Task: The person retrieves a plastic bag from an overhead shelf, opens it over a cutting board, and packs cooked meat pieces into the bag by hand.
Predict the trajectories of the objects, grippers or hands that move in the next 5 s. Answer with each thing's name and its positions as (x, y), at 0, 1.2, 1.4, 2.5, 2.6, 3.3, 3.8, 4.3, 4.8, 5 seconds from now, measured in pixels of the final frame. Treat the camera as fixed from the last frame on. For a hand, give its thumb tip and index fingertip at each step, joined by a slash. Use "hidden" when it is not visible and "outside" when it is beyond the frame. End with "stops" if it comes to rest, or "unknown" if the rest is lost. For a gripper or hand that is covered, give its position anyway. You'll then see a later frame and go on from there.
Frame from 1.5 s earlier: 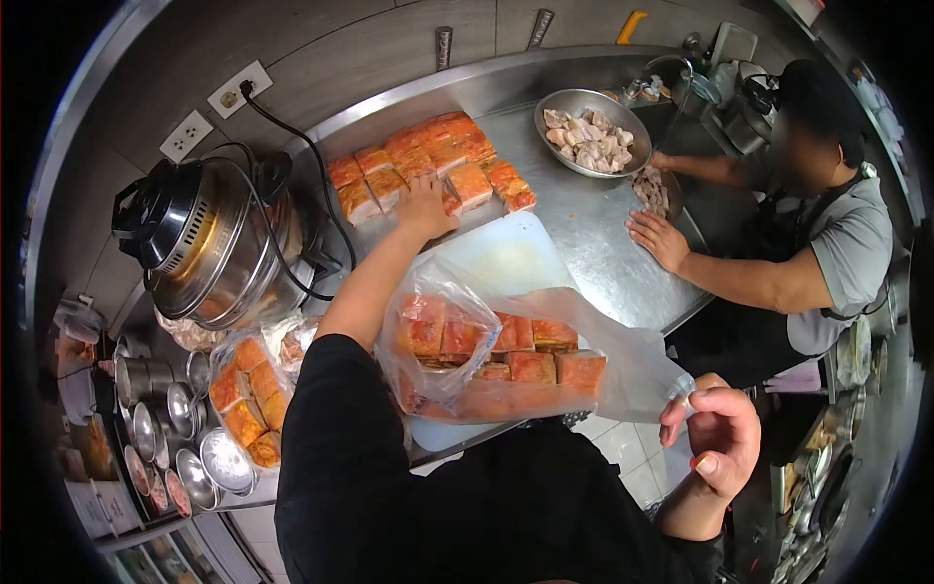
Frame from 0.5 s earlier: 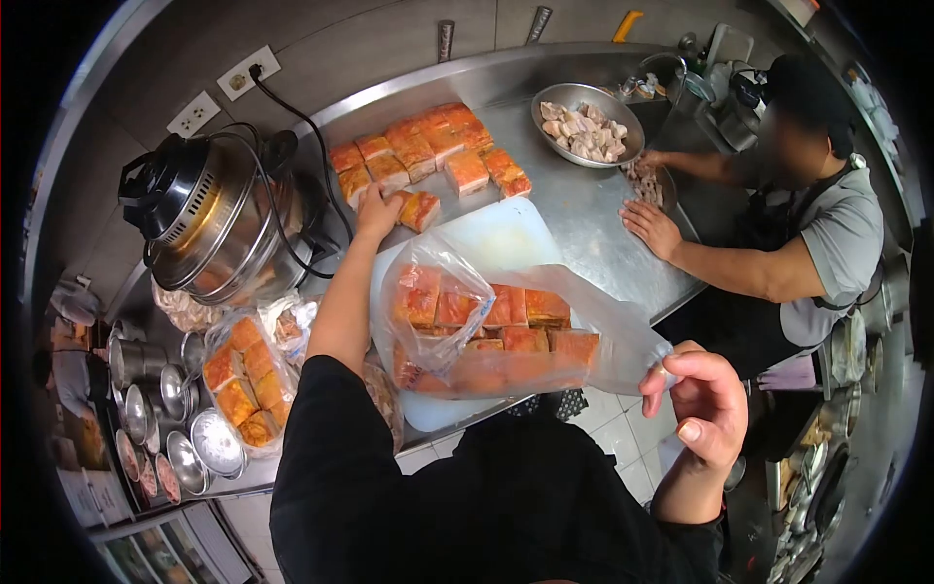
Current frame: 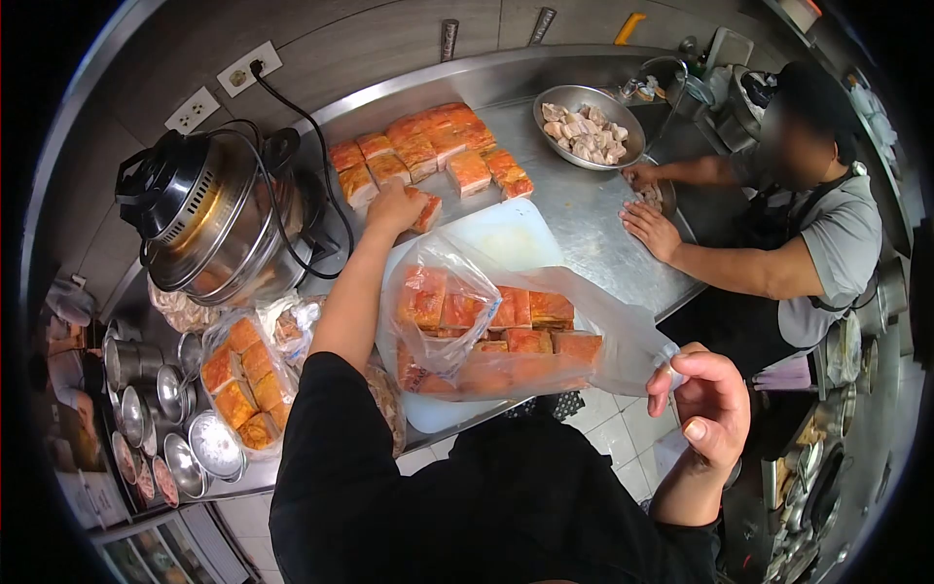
clear plastic bag of pork: (514, 328) (681, 392) (678, 391) (594, 357) (581, 348) (537, 298) (565, 304) (605, 341) (615, 358) (604, 353)
roast pork belly piece: (420, 210) (565, 304) (538, 296) (503, 300) stops
roast pork belly piece: (468, 172) (468, 172) (468, 172) (468, 172) (468, 172) (474, 178) (440, 197) (409, 252) (496, 281) (523, 290)
left hand: (422, 195)/(402, 181) (590, 321)/(542, 288) (557, 301)/(507, 274) (406, 347)/(419, 322) (332, 328)/(357, 293) (467, 172)/(486, 162) (451, 202)/(450, 176) (452, 309)/(427, 190) (603, 331)/(618, 320) (582, 311)/(597, 301)
right hand: (691, 430)/(677, 355) (775, 388)/(733, 331) (770, 391)/(730, 340) (765, 390)/(723, 334) (762, 389)/(721, 332) (734, 397)/(714, 343) (747, 387)/(725, 309) (759, 388)/(722, 320) (752, 382)/(720, 321) (744, 380)/(713, 319)

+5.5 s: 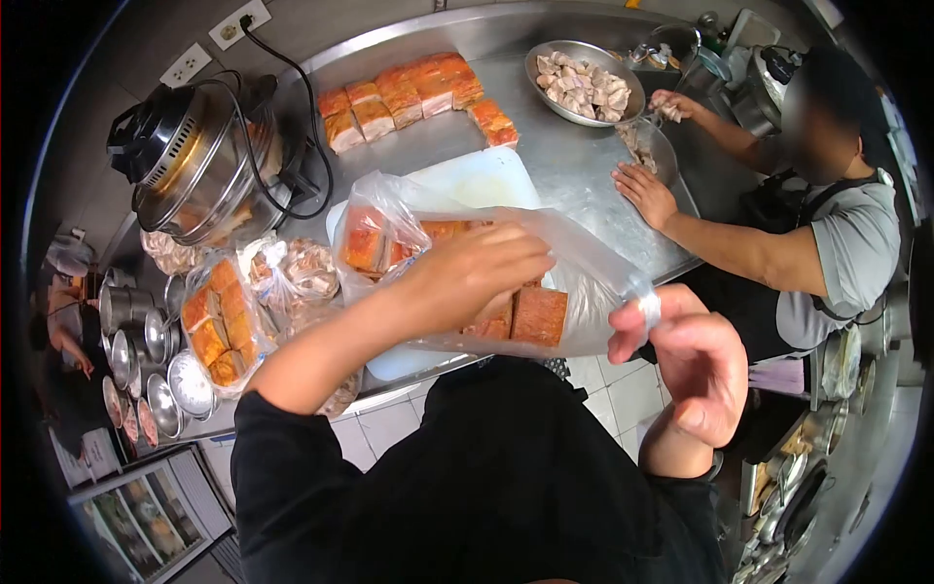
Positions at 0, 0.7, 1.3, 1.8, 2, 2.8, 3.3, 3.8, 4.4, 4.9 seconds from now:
clear plastic bag of pork: (489, 277) (447, 282) (442, 254) (426, 265) (429, 287) (520, 334) (506, 335) (492, 314) (429, 261) (418, 266)
roast pork belly piece: (343, 131) (343, 131) (345, 129) (344, 143) (301, 147) (401, 304) (381, 297) (365, 295) stops
roast pork belly piece: (374, 120) (374, 120) (374, 120) (374, 120) (374, 120) (374, 120) (374, 120) (374, 120) (375, 116) (358, 147)
left hand: (519, 287)/(547, 261) (324, 332)/(318, 300) (354, 111)/(337, 106) (340, 124)/(320, 120) (276, 147)/(300, 127) (409, 325)/(380, 275) (385, 305)/(357, 274) (334, 291)/(325, 268) (376, 128)/(370, 103) (365, 157)/(348, 131)
right hand: (690, 431)/(655, 326) (686, 413)/(638, 319) (660, 405)/(646, 312) (648, 416)/(626, 318) (650, 421)/(617, 321) (697, 400)/(640, 331) (687, 401)/(632, 334) (701, 390)/(642, 318) (657, 395)/(640, 311) (635, 413)/(622, 319)

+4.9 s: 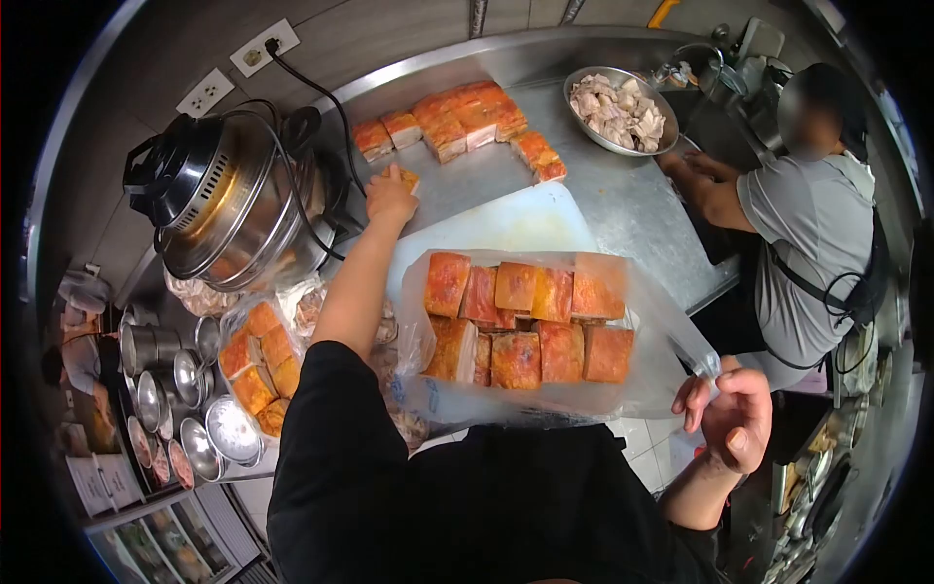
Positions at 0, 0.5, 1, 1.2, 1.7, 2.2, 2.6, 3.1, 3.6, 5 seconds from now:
clear plastic bag of pork: (540, 333) (571, 372) (658, 398) (670, 405) (675, 388) (604, 341) (547, 304) (542, 311) (588, 360) (639, 360)
roast pork belly piece: (403, 182) (369, 201) (526, 353) (528, 353) (499, 345) (484, 349) stops
roast pork belly piece: (372, 140) (372, 140) (372, 140) (372, 140) (372, 140) (372, 140) (371, 136) (387, 175) (345, 196) (551, 351)
left hand: (414, 195)/(393, 166) (363, 203)/(350, 160) (542, 365)/(512, 324) (549, 360)/(520, 323) (518, 353)/(486, 326) (403, 173)/(390, 162) (387, 129)/(370, 108) (399, 184)/(371, 155) (380, 225)/(324, 168) (537, 383)/(576, 311)
right hand: (737, 444)/(724, 372) (767, 445)/(753, 363) (787, 420)/(754, 367) (783, 423)/(742, 377) (779, 420)/(744, 375) (776, 406)/(744, 363) (756, 411)/(740, 355) (755, 418)/(736, 359) (782, 417)/(755, 333) (779, 396)/(743, 343)

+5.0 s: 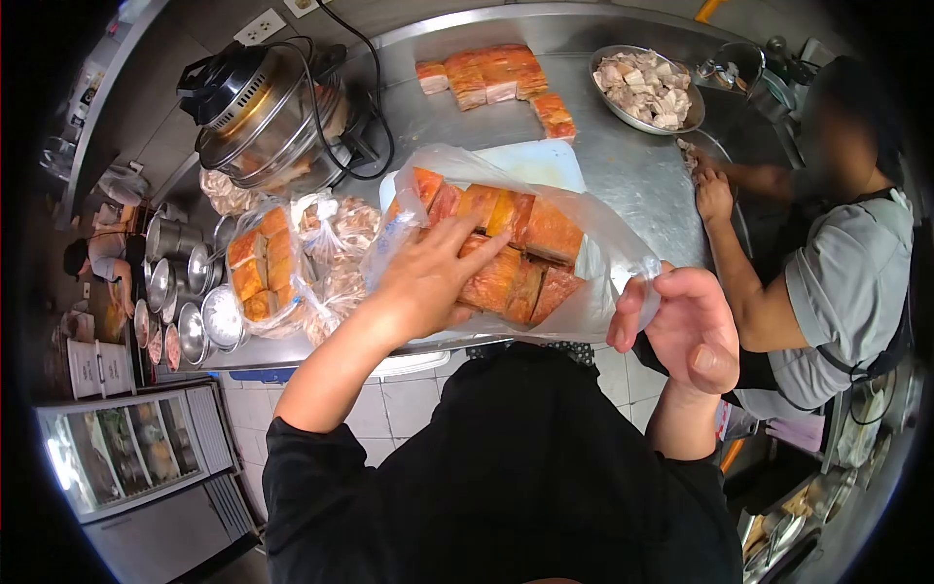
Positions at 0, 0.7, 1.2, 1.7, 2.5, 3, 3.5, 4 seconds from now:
clear plastic bag of pork: (508, 251) (488, 217) (481, 204) (478, 211) (477, 234) (517, 259) (512, 258) (442, 261)
roast pork belly piece: (432, 77) (432, 77) (434, 72) (419, 97) (404, 99) (575, 296) (562, 294) (510, 287)
left hand: (462, 298)/(505, 229) (494, 284)/(514, 267) (444, 76)/(443, 53) (432, 90)/(416, 81) (401, 92)/(404, 48) (583, 311)/(571, 265) (582, 312)/(583, 242) (417, 249)/(371, 182)
right hand: (707, 366)/(656, 275) (704, 356)/(660, 259) (663, 363)/(656, 278) (659, 376)/(652, 289) (674, 410)/(655, 273) (704, 407)/(669, 308) (709, 390)/(667, 299) (695, 354)/(643, 237)

